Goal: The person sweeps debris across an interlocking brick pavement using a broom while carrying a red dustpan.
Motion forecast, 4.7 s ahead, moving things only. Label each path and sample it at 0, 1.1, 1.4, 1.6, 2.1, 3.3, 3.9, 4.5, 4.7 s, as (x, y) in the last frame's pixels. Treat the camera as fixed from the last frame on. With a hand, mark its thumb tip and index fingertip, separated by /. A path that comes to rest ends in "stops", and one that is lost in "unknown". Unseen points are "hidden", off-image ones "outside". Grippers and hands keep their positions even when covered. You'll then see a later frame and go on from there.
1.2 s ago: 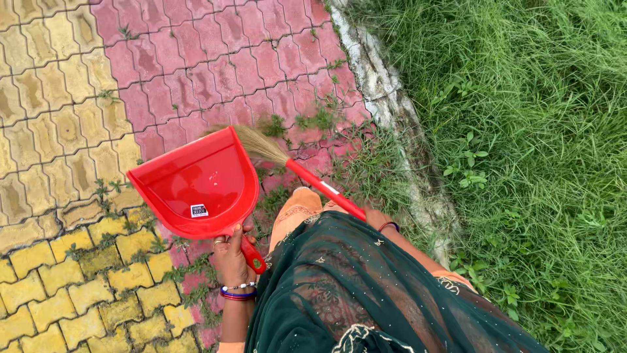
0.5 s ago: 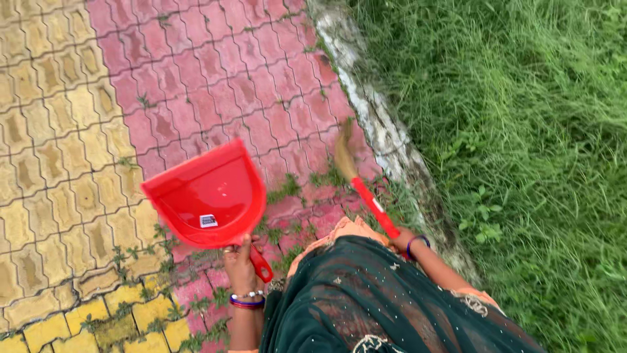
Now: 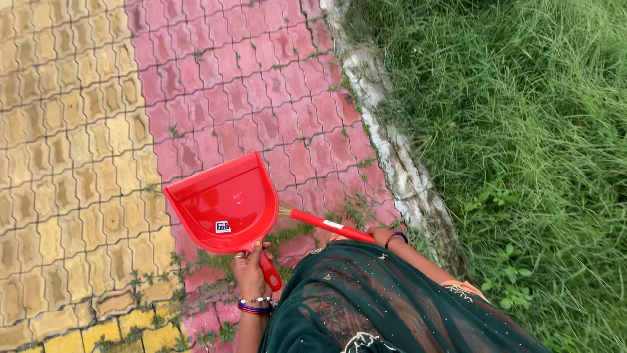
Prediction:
red plastic dustpan: (224, 207) (243, 116) (205, 85) (199, 67) (176, 82) outside outside outside outside
straw broom with red handle: (299, 216) (394, 108) (316, 102) (274, 121) (346, 43) outside outside outside outside
left hand: (258, 241)/(256, 239) (266, 148)/(263, 147) (230, 115)/(228, 114) (226, 101)/(225, 101) (205, 108)/(203, 108) outside outside outside outside
right hand: (359, 241)/(358, 231) (398, 149)/(414, 153) (358, 136)/(369, 133) (332, 125)/(336, 123) (349, 81)/(365, 88) outside outside outside outside

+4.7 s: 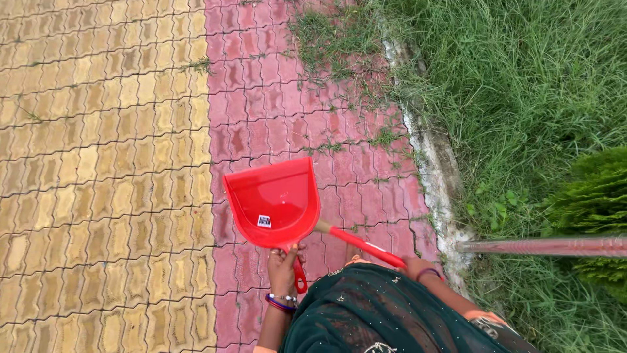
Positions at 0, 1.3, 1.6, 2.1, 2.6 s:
red plastic dustpan: (273, 205) (216, 95) (209, 105) (207, 69) (210, 22)
straw broom with red handle: (336, 232) (262, 152) (298, 117) (301, 66) (268, 65)
left hand: (295, 244)/(293, 242) (234, 126)/(234, 125) (226, 133)/(225, 133) (223, 93)/(225, 93) (225, 46)/(225, 48)
right hand: (392, 268)/(399, 261) (312, 156)/(315, 155) (327, 142)/(336, 140) (319, 100)/(329, 98) (302, 79)/(308, 79)

